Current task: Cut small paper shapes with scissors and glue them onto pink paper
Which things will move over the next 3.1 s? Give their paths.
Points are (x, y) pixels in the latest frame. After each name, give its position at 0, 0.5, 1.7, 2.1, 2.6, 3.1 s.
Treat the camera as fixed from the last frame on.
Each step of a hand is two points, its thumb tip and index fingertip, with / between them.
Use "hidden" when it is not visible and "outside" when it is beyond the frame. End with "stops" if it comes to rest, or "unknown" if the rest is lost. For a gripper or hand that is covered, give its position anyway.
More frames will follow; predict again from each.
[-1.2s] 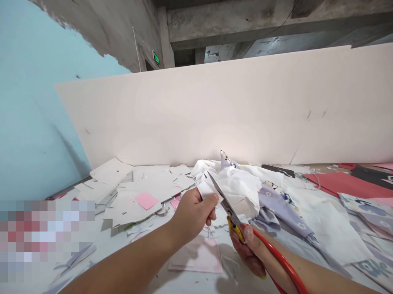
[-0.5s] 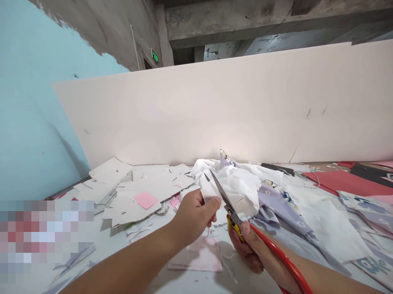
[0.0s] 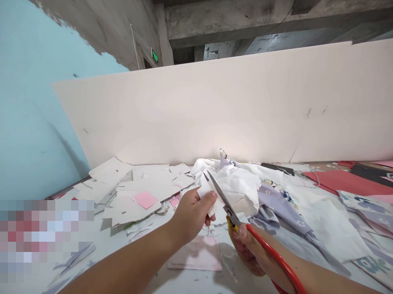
red and yellow handled scissors: (239, 225) (238, 225) (254, 211) (254, 212) (252, 213) (262, 204)
small white paper piece: (207, 191) (209, 196) (223, 213) (228, 215) (229, 220) (228, 212)
left hand: (214, 193)/(212, 210) (216, 198)/(210, 213) (225, 210)/(219, 223) (237, 217)/(234, 223) (240, 220)/(239, 221) (225, 223)/(227, 202)
right hand: (238, 223)/(245, 251) (241, 222)/(236, 252) (235, 214)/(245, 231) (236, 226)/(245, 223) (234, 230)/(246, 226) (239, 205)/(248, 210)

